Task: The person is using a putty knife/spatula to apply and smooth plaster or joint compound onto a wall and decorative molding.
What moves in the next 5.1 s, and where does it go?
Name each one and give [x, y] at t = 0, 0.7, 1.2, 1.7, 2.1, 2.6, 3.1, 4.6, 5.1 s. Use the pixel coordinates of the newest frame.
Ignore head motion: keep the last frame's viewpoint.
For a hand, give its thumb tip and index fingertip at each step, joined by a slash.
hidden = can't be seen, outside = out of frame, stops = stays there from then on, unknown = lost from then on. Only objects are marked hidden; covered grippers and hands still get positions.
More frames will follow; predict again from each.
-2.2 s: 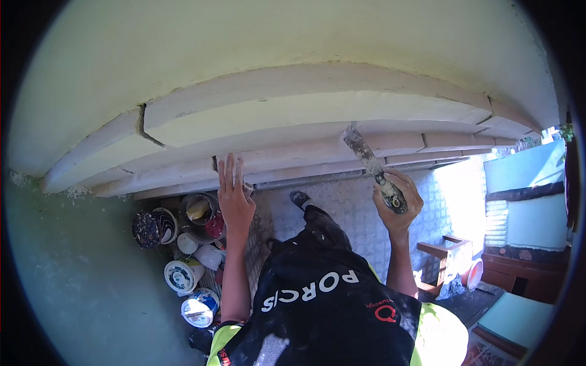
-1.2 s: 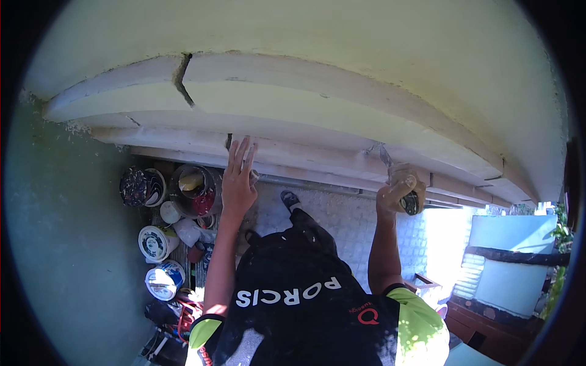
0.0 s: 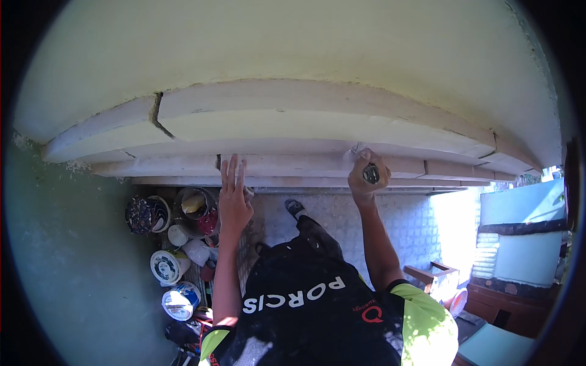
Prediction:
putty knife with black handle: [368, 167] [398, 168] [376, 169] [377, 166] [379, 171] [371, 172] [394, 171] [333, 186] [334, 197]
small folded piece of sandpaper: [248, 192] [248, 193] [248, 193] [247, 193] [247, 193] [253, 196] [193, 177] [234, 179] hidden
left hand: [241, 197]/[246, 162] [239, 196]/[244, 162] [240, 197]/[243, 163] [238, 197]/[242, 162] [240, 197]/[243, 163] [245, 198]/[246, 166] [191, 181]/[178, 164] [233, 190]/[230, 167] [223, 177]/[209, 157]
right hand: [367, 153]/[362, 160] [426, 170]/[411, 183] [392, 157]/[385, 171] [394, 154]/[387, 168] [400, 164]/[390, 178] [387, 169]/[382, 171] [409, 177]/[405, 169] [343, 196]/[344, 178] [344, 206]/[345, 188]

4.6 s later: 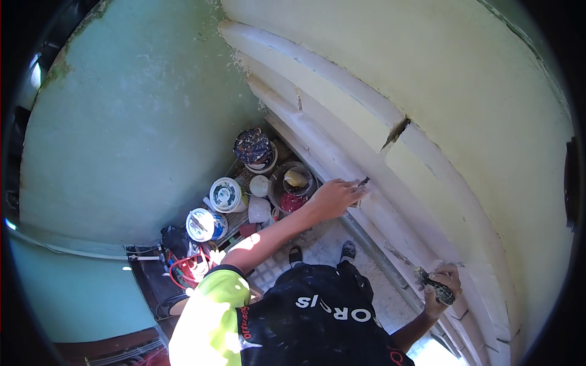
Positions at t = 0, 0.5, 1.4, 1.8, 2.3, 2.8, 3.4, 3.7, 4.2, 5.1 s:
putty knife with black handle: [422, 275] [417, 283] [412, 288] [408, 287] [406, 289] [411, 285] [350, 176] [324, 148] [304, 120] [307, 129]
small folded piece of sandpaper: [355, 200] hidden hidden hidden hidden hidden [297, 233] [281, 258] [251, 250] [255, 224]
left hand: [347, 207]/[361, 190] [350, 192]/[356, 170] [301, 138]/[304, 119] [300, 134]/[297, 114] [335, 193]/[356, 172] [343, 192]/[358, 167] [303, 237]/[305, 223] [293, 255]/[287, 248] [263, 249]/[254, 238] [267, 221]/[261, 212]
right hand: [423, 287]/[431, 276] [418, 294]/[426, 282] [416, 300]/[423, 289] [408, 296]/[417, 285] [407, 297]/[416, 288] [414, 299]/[418, 283] [357, 198]/[359, 181] [328, 159]/[323, 146] [309, 125]/[311, 125] [310, 134]/[311, 134]

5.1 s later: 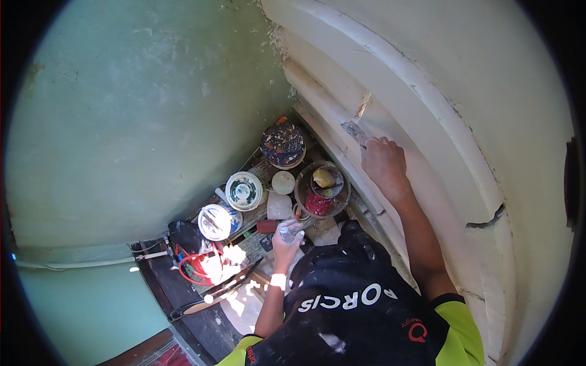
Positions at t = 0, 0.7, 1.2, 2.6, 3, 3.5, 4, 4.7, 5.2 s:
putty knife with black handle: [364, 141] [361, 136] [356, 137] [328, 100] [320, 88] [313, 84] [298, 68] [300, 70] [302, 72]
small folded piece of sandpaper: [287, 234] [286, 234] [284, 235] [282, 238] [280, 242] [278, 248] [275, 255] [268, 259] [271, 270]
left hand: [301, 232]/[293, 220] [301, 234]/[293, 223] [298, 235]/[292, 223] [296, 233]/[287, 224] [293, 236]/[283, 227] [290, 241]/[279, 234] [284, 248]/[272, 242] [279, 249]/[266, 243] [275, 263]/[265, 256]
right hand: [369, 149]/[368, 147] [367, 149]/[366, 146] [359, 146]/[358, 144] [330, 110]/[330, 112] [318, 96]/[319, 97] [312, 92]/[313, 91] [298, 76]/[301, 77] [298, 81]/[299, 79] [299, 82]/[300, 82]

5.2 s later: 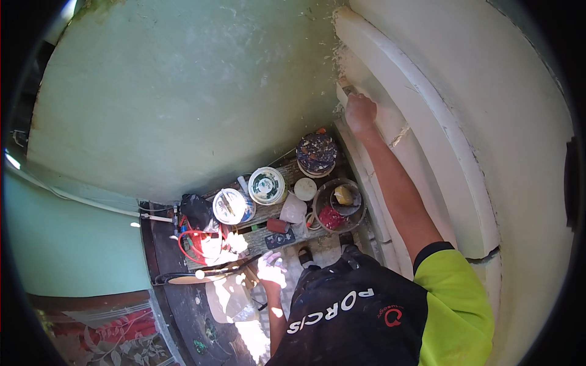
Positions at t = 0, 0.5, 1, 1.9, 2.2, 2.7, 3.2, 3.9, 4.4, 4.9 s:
putty knife with black handle: [353, 93] [338, 88] [350, 88] [322, 105] [355, 143] [390, 161] [388, 162] [381, 144] [390, 162] [385, 152]
small folded piece of sandpaper: [270, 264] [269, 260] [268, 263] [272, 260] [270, 260] [267, 259] [271, 250] [270, 249] [271, 254] [276, 244]
left hand: [277, 259]/[269, 251] [277, 257]/[269, 249] [276, 258]/[266, 250] [281, 256]/[272, 247] [276, 257]/[270, 247] [273, 254]/[267, 245] [281, 248]/[274, 238] [281, 247]/[274, 237] [281, 250]/[274, 240] [288, 241]/[281, 232]
right hand: [348, 102]/[349, 102] [338, 96]/[339, 96] [349, 91]/[349, 92] [327, 115]/[324, 105] [352, 149]/[356, 153] [388, 169]/[391, 172] [385, 171]/[389, 174] [382, 156]/[385, 157] [389, 165]/[395, 165] [382, 160]/[389, 162]

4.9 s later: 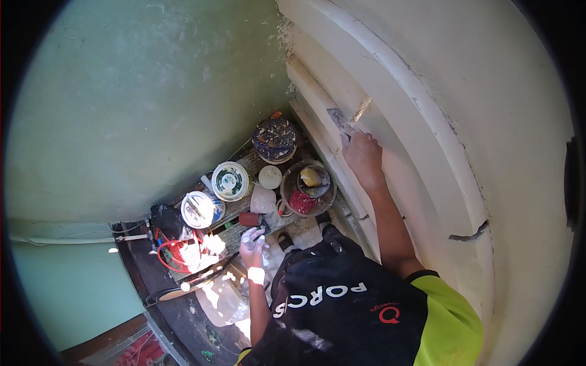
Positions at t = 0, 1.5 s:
putty knife with black handle: [346, 130] [300, 73]
right hand: [344, 139]/[352, 139] [298, 83]/[298, 83]

